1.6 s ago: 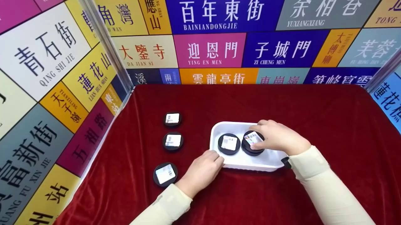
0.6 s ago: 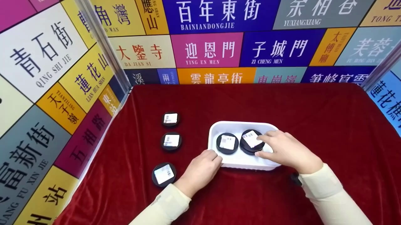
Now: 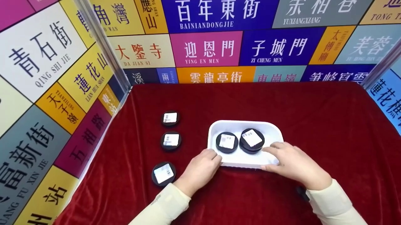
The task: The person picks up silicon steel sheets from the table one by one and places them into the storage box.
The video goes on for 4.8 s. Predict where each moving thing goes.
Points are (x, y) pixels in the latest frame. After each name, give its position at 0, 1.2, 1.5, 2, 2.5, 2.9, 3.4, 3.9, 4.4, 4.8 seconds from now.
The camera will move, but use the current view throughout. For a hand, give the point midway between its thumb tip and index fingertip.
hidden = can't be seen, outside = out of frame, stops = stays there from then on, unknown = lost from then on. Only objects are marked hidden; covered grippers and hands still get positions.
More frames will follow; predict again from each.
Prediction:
left hand: (223, 159) (223, 159) (223, 159) (224, 159) (224, 159) (223, 157) (216, 155) (208, 157) (200, 157) (192, 161)
right hand: (266, 156) (270, 164) stops

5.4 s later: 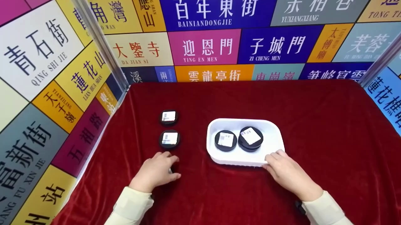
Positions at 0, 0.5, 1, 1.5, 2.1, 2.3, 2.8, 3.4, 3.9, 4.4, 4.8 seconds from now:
black round steel sheet with white label: (167, 171) (167, 171) (167, 171) (170, 169) (176, 163) (177, 162) (184, 157) (192, 151) (196, 148) (205, 143) (210, 140)
left hand: (183, 166) (180, 172) (178, 173) (179, 169) (187, 161) (188, 161) (194, 155) (202, 149) (206, 147) (212, 144) (218, 141)

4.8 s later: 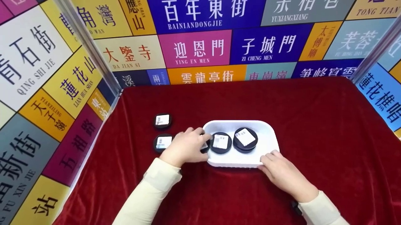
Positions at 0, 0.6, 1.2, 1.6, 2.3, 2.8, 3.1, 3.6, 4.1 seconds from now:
black round steel sheet with white label: (201, 145) (212, 139) (216, 137) (222, 134) (224, 135) stops
left hand: (212, 144) (222, 139) (227, 136) (233, 132) (234, 135) (232, 138) stops

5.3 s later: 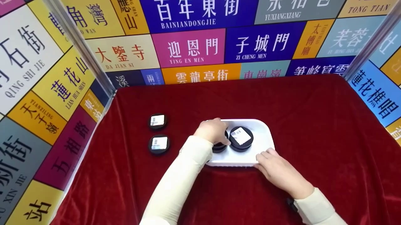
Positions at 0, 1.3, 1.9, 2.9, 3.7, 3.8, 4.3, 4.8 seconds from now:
left hand: (231, 135) (224, 129) (217, 126) (205, 127) (191, 130) (189, 131) (182, 133) (173, 138)

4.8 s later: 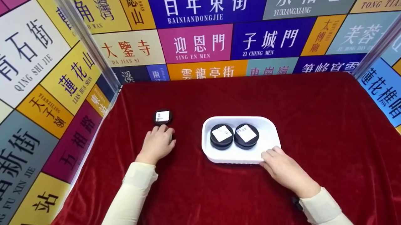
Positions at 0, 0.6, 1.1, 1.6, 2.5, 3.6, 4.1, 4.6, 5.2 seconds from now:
black round steel sheet with white label: (163, 139) (163, 139) (168, 138) (169, 138) (170, 138) (174, 138) (176, 136) (178, 135) (182, 133)
left hand: (178, 134) (177, 134) (177, 133) (180, 134) (180, 135) (183, 136) (186, 134) (188, 133) (192, 131)

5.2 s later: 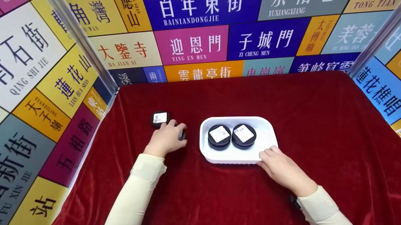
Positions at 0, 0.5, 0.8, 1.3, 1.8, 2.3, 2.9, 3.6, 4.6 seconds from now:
black round steel sheet with white label: (179, 134) (182, 132) (185, 132) (188, 130) (193, 129) (198, 127) (202, 127) (215, 127) (223, 126)
left hand: (190, 132) (192, 131) (195, 130) (199, 128) (203, 127) (207, 124) (213, 126) (225, 126) (234, 126)

